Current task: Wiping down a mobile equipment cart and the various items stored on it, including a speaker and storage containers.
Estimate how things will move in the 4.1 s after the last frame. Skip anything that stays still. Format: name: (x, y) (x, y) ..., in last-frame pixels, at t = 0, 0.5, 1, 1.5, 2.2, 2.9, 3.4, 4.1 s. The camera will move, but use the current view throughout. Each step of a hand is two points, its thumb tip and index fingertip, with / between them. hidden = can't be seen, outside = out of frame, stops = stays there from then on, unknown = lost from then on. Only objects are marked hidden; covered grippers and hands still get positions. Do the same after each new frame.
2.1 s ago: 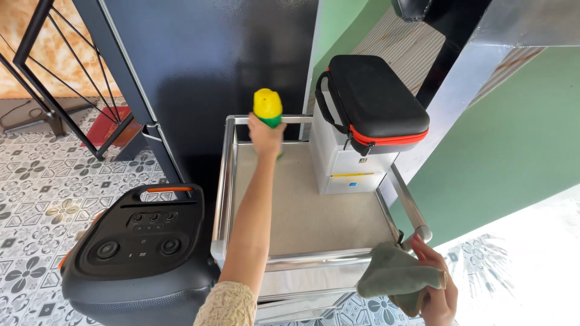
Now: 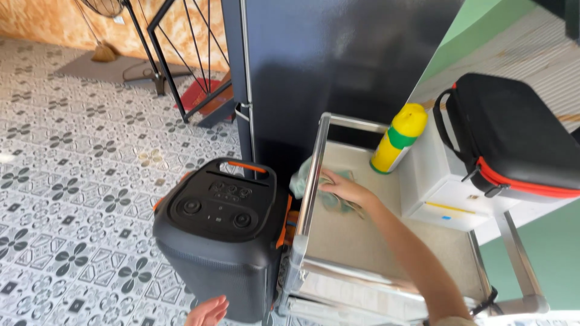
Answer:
green cleaning cloth: (324, 186) (354, 222) (379, 312) (298, 300) (373, 322) outside outside (322, 287)
right hand: (316, 186)/(317, 169) (348, 235)/(350, 219) (375, 325)/(376, 310) (306, 316)/(294, 309) outside/(364, 324) outside outside (317, 307)/(312, 295)

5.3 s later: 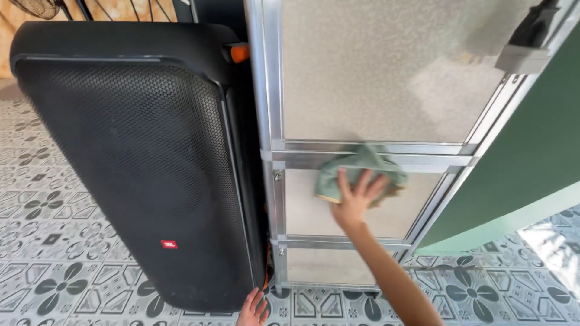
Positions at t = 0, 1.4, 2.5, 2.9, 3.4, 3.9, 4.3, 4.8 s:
green cleaning cloth: (360, 175) (335, 251) (446, 182) (449, 171) (406, 252) (305, 234) (314, 248) (320, 263)
left hand: (248, 291)/(257, 288) (224, 300)/(239, 293) (230, 295)/(244, 290) (233, 290)/(247, 288) (235, 289)/(249, 283) (229, 296)/(242, 287) (225, 298)/(239, 288) (223, 302)/(238, 291)
right hand: (329, 192)/(338, 170) (340, 273)/(335, 250) (414, 181)/(425, 161) (435, 176)/(460, 153) (404, 254)/(417, 235) (292, 253)/(299, 228) (324, 264)/(311, 256) (326, 257)/(325, 254)

